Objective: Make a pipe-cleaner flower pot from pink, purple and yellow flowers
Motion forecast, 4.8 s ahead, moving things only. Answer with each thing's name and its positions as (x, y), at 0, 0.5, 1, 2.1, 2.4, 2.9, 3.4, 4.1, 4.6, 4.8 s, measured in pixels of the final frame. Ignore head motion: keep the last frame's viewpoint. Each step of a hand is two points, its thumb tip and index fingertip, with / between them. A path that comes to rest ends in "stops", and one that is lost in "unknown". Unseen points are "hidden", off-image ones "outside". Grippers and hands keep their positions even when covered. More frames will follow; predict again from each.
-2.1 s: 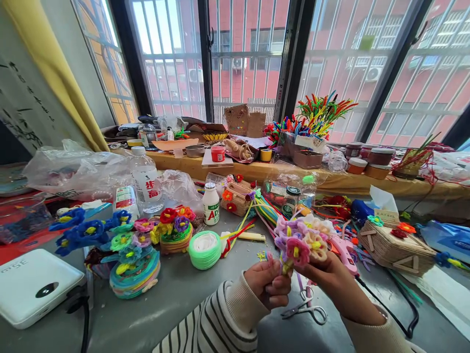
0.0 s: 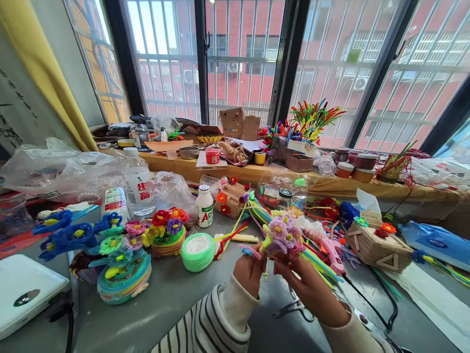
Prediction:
left hand: (266, 253)/(270, 255) (268, 256)/(275, 256) (269, 256)/(275, 264) (267, 252)/(269, 262) (268, 255)/(275, 266) (269, 256)/(275, 269) (259, 256)/(265, 247) (266, 257)/(270, 252) (264, 257)/(275, 249) (262, 256)/(271, 247)
right hand: (278, 264)/(275, 268) (274, 258)/(271, 256) (276, 255)/(273, 252) (280, 255)/(290, 271) (281, 258)/(284, 268) (282, 258)/(283, 266) (274, 263)/(271, 273) (270, 264)/(270, 267) (272, 257)/(271, 267) (272, 257)/(273, 270)

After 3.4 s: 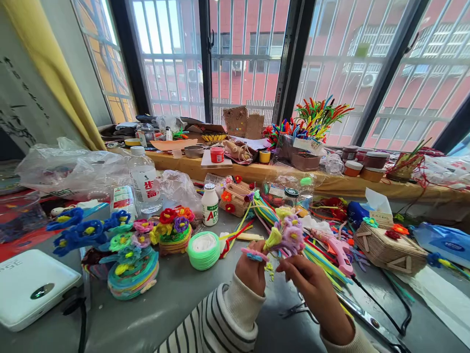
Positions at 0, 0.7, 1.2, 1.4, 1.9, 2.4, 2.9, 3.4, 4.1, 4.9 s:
bunch of pink, purple and yellow pipe-cleaner flowers: (285, 236) (289, 239) (295, 240) (294, 239) (283, 234) (281, 231) (282, 233) (284, 234) stops
left hand: (266, 255)/(272, 247) (274, 257)/(278, 252) (271, 257)/(282, 250) (269, 256)/(278, 247) (267, 250)/(271, 247) (268, 246)/(270, 255) (267, 246)/(266, 264) (269, 249)/(268, 266) (270, 249)/(269, 264) (274, 247)/(274, 259)
right hand: (282, 263)/(278, 273) (277, 264)/(277, 267) (279, 258)/(278, 267) (280, 257)/(280, 270) (281, 259)/(277, 267) (283, 256)/(272, 251) (283, 257)/(273, 255) (284, 256)/(273, 254) (282, 257)/(271, 249) (285, 256)/(277, 252)

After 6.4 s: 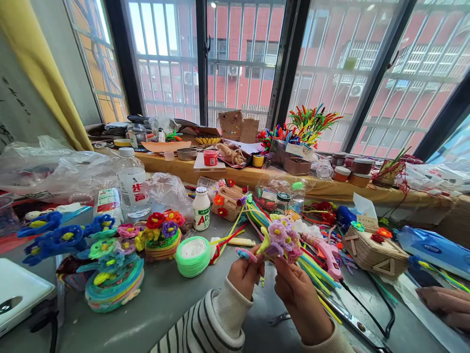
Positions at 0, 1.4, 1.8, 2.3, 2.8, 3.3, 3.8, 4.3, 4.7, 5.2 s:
bunch of pink, purple and yellow pipe-cleaner flowers: (280, 240) (279, 242) (281, 242) (282, 241) (287, 247) (285, 248) (290, 253) (307, 284) (302, 281) (297, 271)
left hand: (262, 254)/(268, 247) (263, 254)/(260, 258) (265, 256)/(262, 258) (264, 255)/(261, 256) (266, 260)/(264, 261) (265, 261)/(262, 266) (267, 266)/(267, 270) (279, 284)/(276, 284) (282, 279)/(277, 284) (277, 270)/(275, 277)
right hand: (279, 260)/(280, 274) (276, 259)/(286, 279) (275, 260)/(291, 284) (281, 259)/(296, 285) unknown

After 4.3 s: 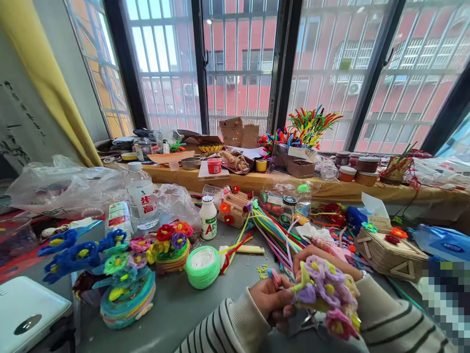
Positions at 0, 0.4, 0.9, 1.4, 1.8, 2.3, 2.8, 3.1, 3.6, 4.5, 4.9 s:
bunch of pink, purple and yellow pipe-cleaner flowers: (323, 292) (317, 289) (311, 278) (312, 275) (301, 265) (304, 280) (289, 277) (303, 283) (311, 276) (287, 238) (278, 238)
left hand: (294, 293)/(290, 293) (297, 288)/(291, 293) (290, 278)/(288, 286) (289, 277)/(286, 285) (280, 268)/(280, 275) (289, 276)/(287, 285) (289, 275)/(285, 288) (290, 277)/(289, 283) (291, 277)/(290, 283) (272, 262)/(270, 266) (263, 254)/(265, 261)
right hand: (298, 280)/(299, 281) (289, 268)/(293, 266) (285, 250)/(291, 254) (284, 251)/(290, 252) (282, 244)/(288, 241) (272, 258)/(274, 256) (279, 259)/(280, 258) (280, 260)/(283, 255) (279, 252)/(281, 254) (265, 268)/(265, 273) (280, 272)/(279, 280)

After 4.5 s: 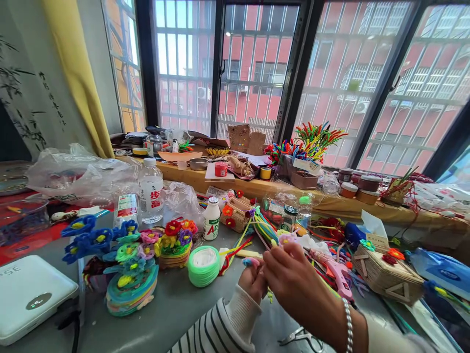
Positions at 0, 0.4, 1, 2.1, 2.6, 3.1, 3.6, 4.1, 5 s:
bunch of pink, purple and yellow pipe-cleaner flowers: (288, 245) (280, 245) (287, 252) (298, 256) (301, 256) (298, 255) (296, 252) stops
left hand: (272, 267)/(269, 271) (265, 259)/(265, 265) (270, 267)/(269, 277) (283, 281)/(284, 292) (285, 278)/(284, 288) (283, 277)/(281, 293) (281, 275)/(276, 293) (282, 275)/(276, 292) (282, 277)/(280, 291)
right hand: (266, 271)/(266, 276) (279, 278)/(278, 285) (284, 275)/(284, 281) (288, 280)/(285, 290) (288, 275)/(284, 278) (288, 277)/(281, 277) (283, 283)/(278, 272) (282, 279)/(280, 273) (290, 279)/(280, 271)

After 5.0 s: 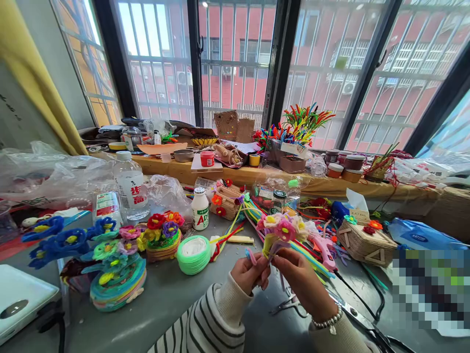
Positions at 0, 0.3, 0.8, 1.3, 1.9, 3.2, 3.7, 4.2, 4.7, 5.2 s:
bunch of pink, purple and yellow pipe-cleaner flowers: (280, 231) (278, 232) (279, 236) (271, 227) (271, 227) (282, 232) (285, 235) (286, 236) (288, 237) (293, 243)
left hand: (267, 258)/(267, 270) (262, 256)/(265, 266) (260, 259)/(264, 246) (257, 254)/(261, 265) (258, 253)/(260, 266) (265, 259)/(270, 260) (270, 262)/(268, 280) (267, 261)/(268, 279) (268, 262)/(267, 281) (270, 267)/(268, 287)
right hand: (275, 259)/(266, 253) (275, 260)/(269, 249) (265, 263)/(262, 266) (269, 263)/(269, 275) (282, 260)/(281, 275) (271, 255)/(273, 254) (270, 255)/(269, 258) (270, 256)/(270, 254) (271, 256)/(269, 256) (269, 259)/(269, 261)

